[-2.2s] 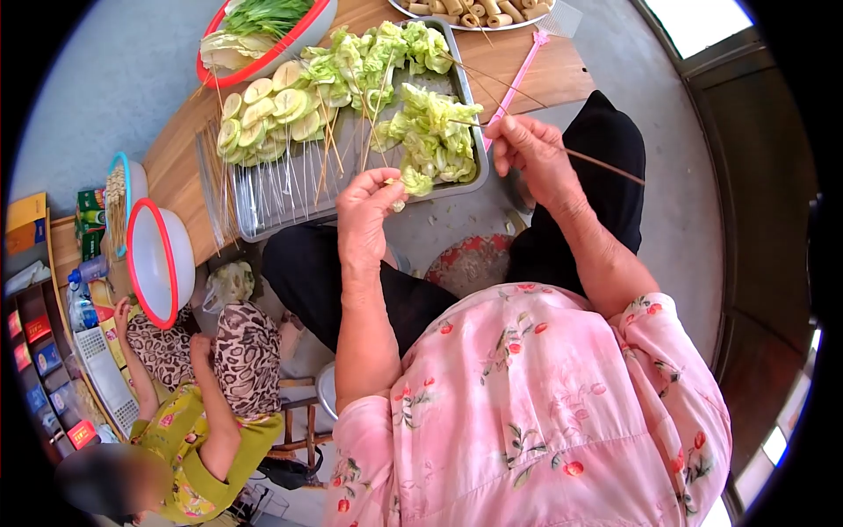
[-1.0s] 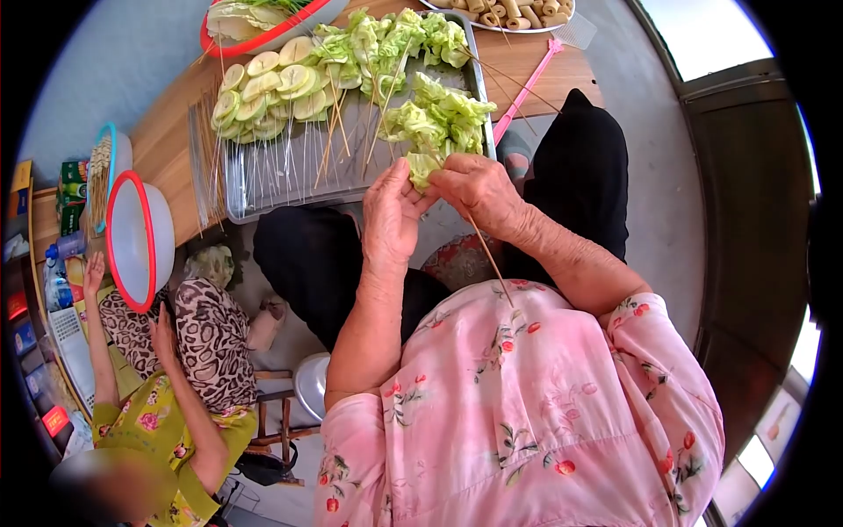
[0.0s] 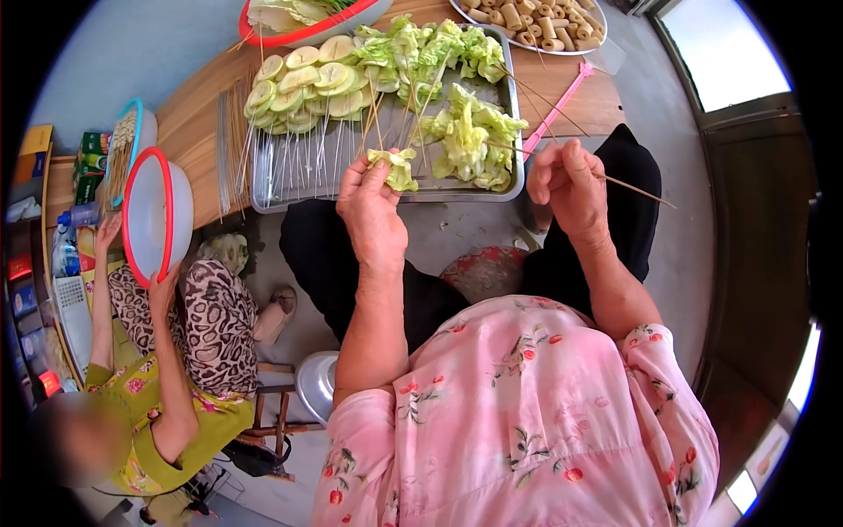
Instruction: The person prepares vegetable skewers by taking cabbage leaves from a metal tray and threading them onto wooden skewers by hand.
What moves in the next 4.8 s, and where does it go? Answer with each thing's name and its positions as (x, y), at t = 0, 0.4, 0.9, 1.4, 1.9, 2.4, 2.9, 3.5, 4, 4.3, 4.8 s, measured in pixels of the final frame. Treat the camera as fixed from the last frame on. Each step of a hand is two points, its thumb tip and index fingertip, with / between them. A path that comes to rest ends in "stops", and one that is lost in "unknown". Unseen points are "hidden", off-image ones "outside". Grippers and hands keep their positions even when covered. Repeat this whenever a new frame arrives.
wooden skewer with cabbage: (560, 163) (538, 187) (526, 184) (509, 173) (503, 168) (507, 171) (510, 176) (511, 182) (544, 162) (571, 149) (579, 154)
small green cabbage leaf: (394, 167) (386, 167) (393, 169) (398, 164) (400, 162) (405, 163) (406, 155) (417, 162) (457, 133) (495, 110) (505, 112)
left hand: (379, 162)/(375, 153) (371, 162)/(366, 155) (377, 164)/(377, 157) (377, 161)/(390, 155) (379, 163)/(394, 153) (390, 164)/(403, 154) (386, 154)/(401, 150) (397, 157)/(410, 154) (421, 166)/(428, 165) (456, 173)/(445, 156) (466, 176)/(453, 162)
right hand: (575, 142)/(539, 161) (523, 167)/(500, 189) (519, 164)/(493, 186) (518, 154)/(492, 177) (522, 147)/(496, 169) (519, 146)/(493, 169) (505, 160)/(477, 177) (500, 163)/(474, 182) (537, 139)/(507, 156) (574, 127)/(542, 134) (578, 130)/(548, 137)

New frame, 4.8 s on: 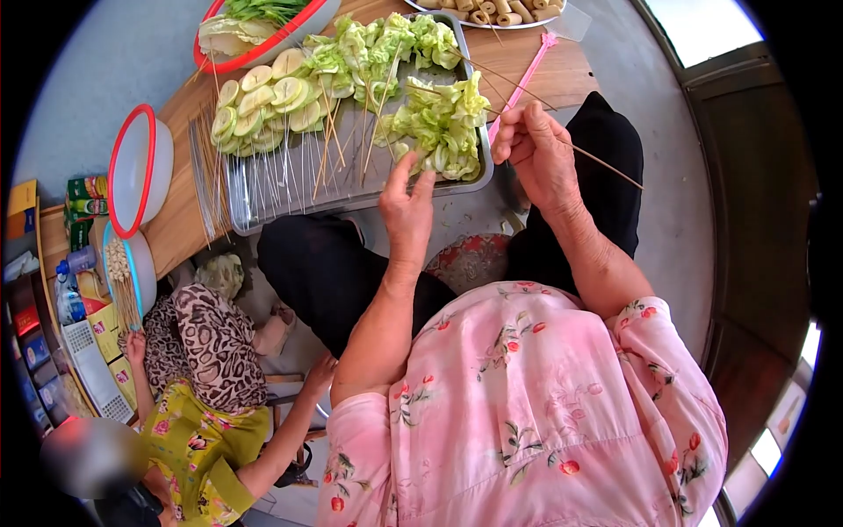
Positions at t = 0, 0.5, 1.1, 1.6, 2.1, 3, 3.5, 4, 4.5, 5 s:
wooden skewer with cabbage: (543, 132) (550, 133) (548, 139) (530, 156) (505, 167) (499, 178) (485, 189) (483, 185) (519, 163) (507, 170)
small green cabbage leaf: (456, 100) (463, 101) (462, 110) (443, 112) (439, 111) (431, 116) (430, 115) (428, 120) (417, 144) (412, 164)
pale folded cabbage leaf: hidden (421, 167) (413, 161) (421, 165) (436, 169) (429, 179) (430, 183) (421, 185) (369, 173) (361, 173)
left hand: (431, 171)/(416, 159) (413, 184)/(405, 174) (418, 179)/(403, 169) (404, 177)/(401, 160) (414, 177)/(420, 161) (394, 166)/(407, 158) (413, 172)/(424, 162) (413, 173)/(419, 165) (354, 167)/(353, 156) (355, 171)/(347, 155)
right hand: (538, 106)/(507, 119) (545, 108)/(513, 119) (537, 110)/(507, 125) (495, 133)/(476, 132) (457, 157)/(458, 143) (452, 175)/(451, 154) (444, 180)/(443, 161) (442, 170)/(441, 162) (511, 129)/(474, 169) (498, 140)/(471, 181)

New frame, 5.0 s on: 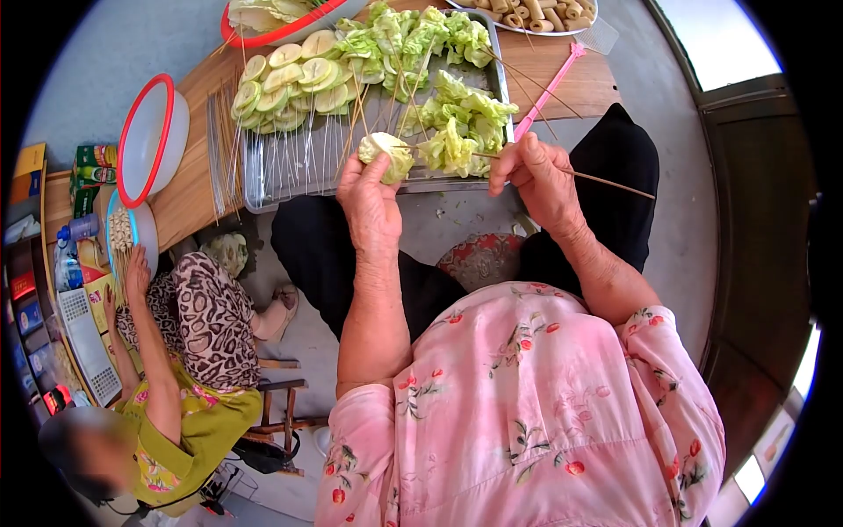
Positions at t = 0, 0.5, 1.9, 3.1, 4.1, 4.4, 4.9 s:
wooden skewer with cabbage: (537, 165) (532, 171) (507, 156) (484, 152) (460, 125) (441, 97) (407, 96)
small green cabbage leaf: (444, 150) (447, 157) (441, 157) (411, 154) (413, 68) (387, 50) (370, 49)
pale folded cabbage leaf: (387, 157) (392, 156) (406, 161) (385, 160) (399, 58) (384, 39) (374, 36)
left hand: (382, 154)/(375, 138) (390, 157)/(378, 139) (381, 160)/(388, 147) (358, 150)/(362, 144) (338, 94)/(351, 92) (309, 95)/(319, 91) (293, 97)/(300, 95)
right hand: (532, 135)/(500, 173) (517, 150)/(498, 184) (531, 128)/(506, 162) (488, 154)/(457, 153) (497, 177)/(484, 183) (452, 127)/(442, 138) (400, 99)/(393, 106)

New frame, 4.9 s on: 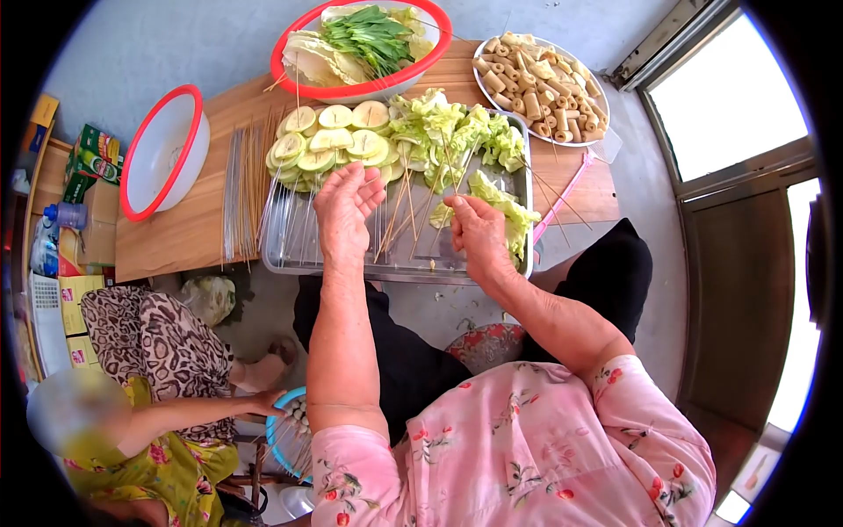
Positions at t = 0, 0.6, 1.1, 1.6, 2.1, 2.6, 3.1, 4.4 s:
left hand: (357, 168)/(361, 167) (357, 167)/(361, 165) (344, 165)/(344, 162) (360, 199)/(362, 193) (363, 223)/(364, 213) (363, 223)/(362, 216) unknown
right hand: (457, 198)/(446, 201) (428, 204)/(419, 211) (447, 238)/(441, 243) (490, 307)/(486, 310) (489, 319)/(485, 315) (506, 238)/(508, 226) (481, 215)/(481, 201) (496, 403)/(457, 379)

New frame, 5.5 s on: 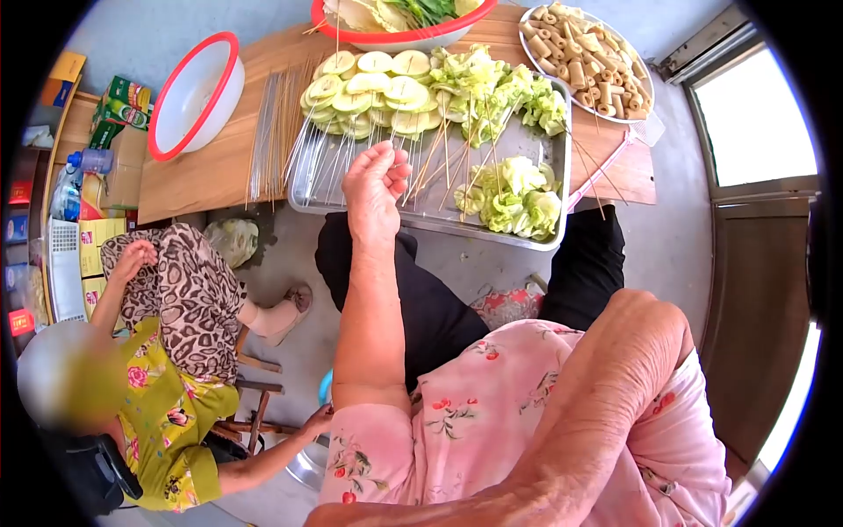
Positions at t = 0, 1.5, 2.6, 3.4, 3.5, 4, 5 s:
bare wooden skewer: hidden hidden (266, 210) (590, 267) (653, 254) (648, 248) (619, 258)
light green cabbage leaf: hidden hidden hidden (509, 213) (509, 213) (529, 186) (495, 198)
left hand: (387, 150)/(388, 145) (253, 205)/(256, 203) (269, 229)/(274, 233) (557, 312)/(553, 317) (554, 281)/(549, 280) (523, 174)/(516, 162) (476, 210)/(477, 199)
right hand: outside (380, 334)/(374, 337) (382, 326)/(376, 333) (603, 229)/(610, 220) (640, 233)/(641, 232) (646, 227)/(624, 241) (627, 245)/(603, 262)

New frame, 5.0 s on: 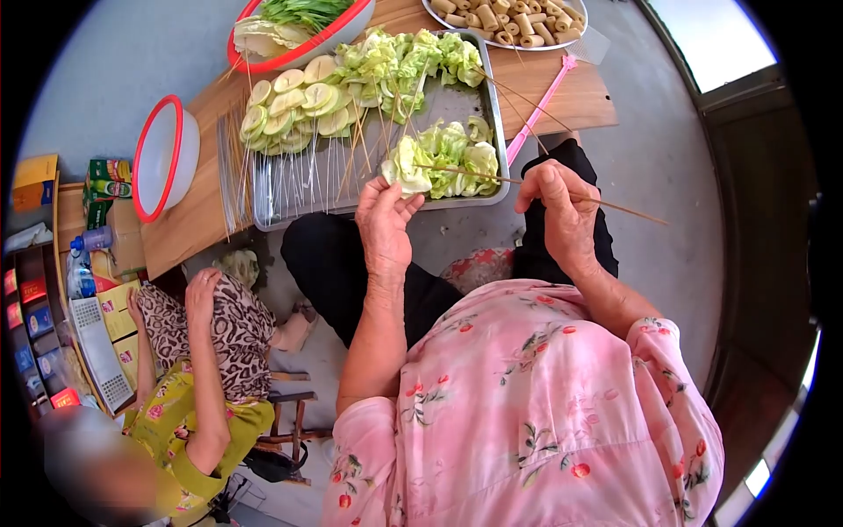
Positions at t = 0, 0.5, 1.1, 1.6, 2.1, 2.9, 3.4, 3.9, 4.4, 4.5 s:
bare wooden skewer: (543, 187) (519, 194) (513, 209) (507, 227) (481, 227) (502, 204) (503, 210) (498, 232) (502, 197) (501, 196)
light green cabbage leaf: (406, 167) (397, 177) (394, 187) (386, 188) (385, 194) (386, 191) (388, 192) (395, 191) (402, 193) (402, 194)
left hand: (394, 185)/(394, 173) (384, 182)/(387, 171) (381, 180)/(387, 175) (364, 180)/(371, 174) (367, 186)/(382, 179) (366, 188)/(375, 181) (368, 189)/(372, 184) (368, 188)/(382, 178) stops
right hand: (543, 169)/(529, 197) (524, 179)/(512, 204) (502, 197)/(497, 213) (480, 219)/(482, 226) (467, 221)/(471, 230) (498, 191)/(492, 213) (491, 197)/(489, 219) (470, 229)/(477, 227) (507, 178)/(492, 204) (508, 175)/(493, 203)

